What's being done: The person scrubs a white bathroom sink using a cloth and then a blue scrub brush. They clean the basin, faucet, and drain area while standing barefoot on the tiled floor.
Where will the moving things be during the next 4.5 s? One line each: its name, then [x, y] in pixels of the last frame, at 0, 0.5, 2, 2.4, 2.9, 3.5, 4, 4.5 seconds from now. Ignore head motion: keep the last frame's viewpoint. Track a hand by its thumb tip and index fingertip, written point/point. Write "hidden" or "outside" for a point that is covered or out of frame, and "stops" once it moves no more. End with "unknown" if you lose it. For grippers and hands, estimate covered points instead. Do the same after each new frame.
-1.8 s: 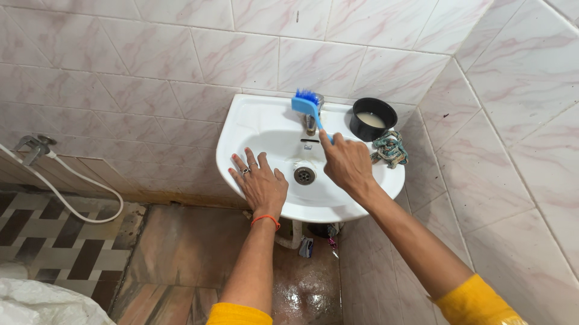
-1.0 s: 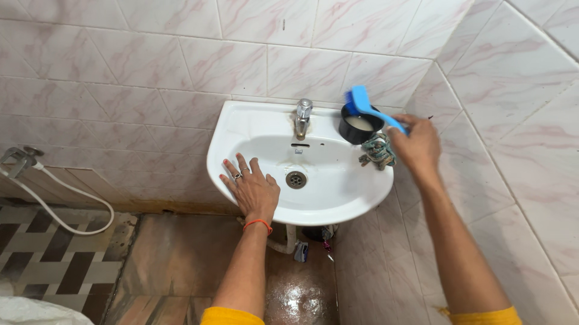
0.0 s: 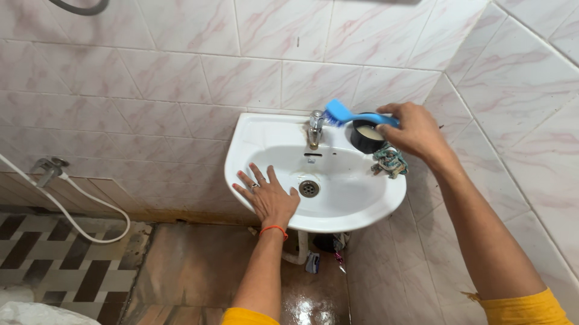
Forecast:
blue scrub brush: [356, 116] [313, 131] [312, 128] [304, 131] [306, 132] [309, 128] [305, 128] [299, 128]
left hand: [292, 191]/[267, 166] [286, 198]/[266, 164] [278, 193]/[262, 165] [275, 193]/[260, 162] [278, 192]/[256, 158] [277, 190]/[255, 157] [282, 190]/[256, 158] [281, 189]/[256, 159]
right hand: [381, 127]/[380, 111] [337, 137]/[332, 132] [336, 121]/[328, 115] [327, 125]/[319, 118] [328, 125]/[319, 119] [334, 121]/[327, 116] [331, 124]/[324, 117] [319, 129]/[314, 121]

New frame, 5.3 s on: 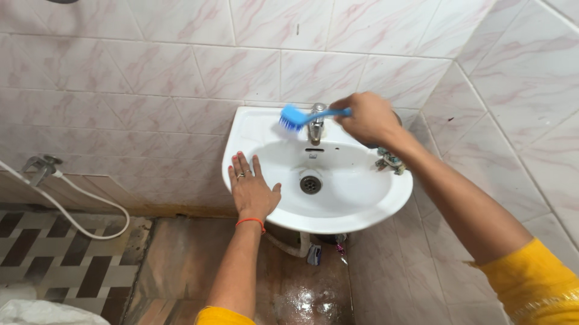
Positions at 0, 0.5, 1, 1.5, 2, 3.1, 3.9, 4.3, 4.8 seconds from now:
blue scrub brush: [309, 117] [393, 126] [384, 124] [397, 117] [328, 115] [290, 114] [286, 126] [296, 127] [305, 122]
left hand: [278, 184]/[252, 154] [268, 179]/[247, 155] [293, 193]/[260, 173] [299, 194]/[263, 175] [302, 195]/[267, 167] [299, 193]/[269, 166] stops
right hand: [342, 121]/[335, 110] [419, 120]/[413, 112] [413, 124]/[408, 116] [422, 116]/[424, 109] [358, 120]/[356, 108] [312, 115]/[310, 107] [305, 118]/[301, 112] [320, 117]/[315, 110] [328, 111]/[324, 104]

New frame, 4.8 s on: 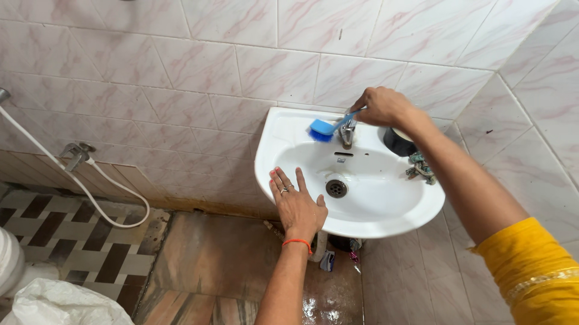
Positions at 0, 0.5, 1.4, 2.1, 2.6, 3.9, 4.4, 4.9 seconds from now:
blue scrub brush: [334, 126] [342, 125] [303, 128] [296, 119] [319, 122] [307, 125] [337, 126] [340, 130]
right hand: [359, 118]/[354, 110] [368, 117]/[360, 110] [321, 117]/[317, 114] [315, 124]/[310, 116] [342, 120]/[337, 114] [330, 128]/[324, 121] [359, 125]/[352, 118] [362, 121]/[356, 115]

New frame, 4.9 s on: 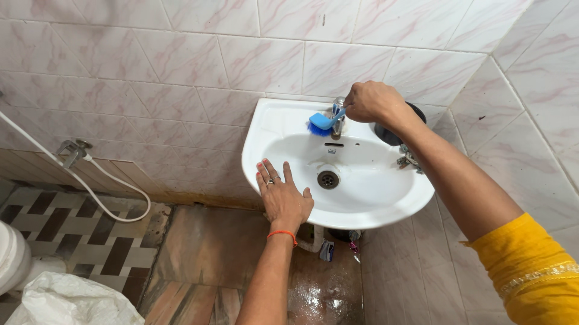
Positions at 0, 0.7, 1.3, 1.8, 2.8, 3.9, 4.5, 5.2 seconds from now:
blue scrub brush: [330, 121] [297, 113] [323, 118] [318, 117] [409, 120] [279, 133] [274, 139] [289, 171]
left hand: [307, 189]/[282, 161] [307, 191]/[282, 163] [305, 191]/[281, 162] [305, 190]/[282, 162] [300, 191]/[282, 162] [307, 180]/[272, 155] [256, 155]/[244, 144] [253, 155]/[245, 145]
right hand: [352, 110]/[347, 105] [320, 110]/[314, 106] [343, 111]/[341, 106] [340, 121]/[335, 113] [440, 121]/[432, 114] [302, 140]/[298, 130] [293, 153]/[290, 145] [317, 176]/[309, 165]

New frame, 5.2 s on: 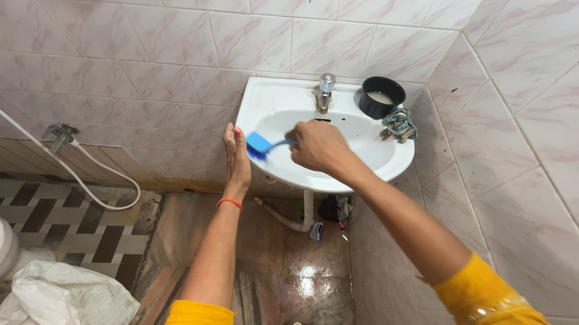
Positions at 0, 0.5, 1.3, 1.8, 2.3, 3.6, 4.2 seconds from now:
blue scrub brush: [271, 145] [286, 158] [307, 156] [328, 166] [364, 125] [306, 165] [292, 159]
left hand: [236, 131]/[229, 124] [244, 136]/[235, 129] [285, 156]/[257, 142] [280, 161]/[257, 145] [283, 162]/[252, 148] [269, 153]/[244, 136] [271, 150]/[244, 135]
right hand: [298, 148]/[291, 139] [312, 155]/[306, 148] [337, 153]/[326, 143] [364, 155]/[352, 145] [402, 126]/[396, 115] [344, 159]/[338, 153] [328, 150]/[320, 148]

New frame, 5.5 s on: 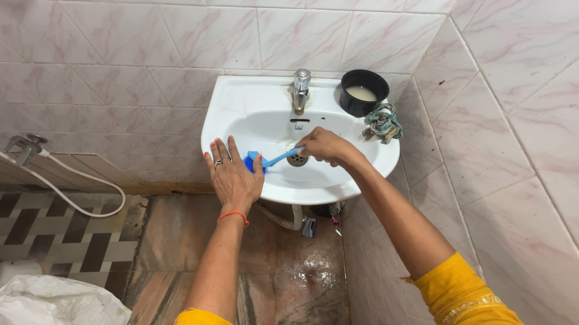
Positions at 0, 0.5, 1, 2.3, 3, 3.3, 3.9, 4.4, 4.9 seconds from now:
blue scrub brush: [271, 162] [270, 160] [270, 160] [255, 145] [268, 160] [267, 156] [269, 149] [267, 160] [282, 160]
right hand: [300, 152]/[296, 148] [297, 155]/[296, 150] [300, 154]/[294, 149] [285, 147]/[280, 144] [299, 157]/[293, 153] [292, 163]/[287, 152] [288, 156]/[296, 157] [297, 152]/[296, 150] [303, 151]/[300, 150]

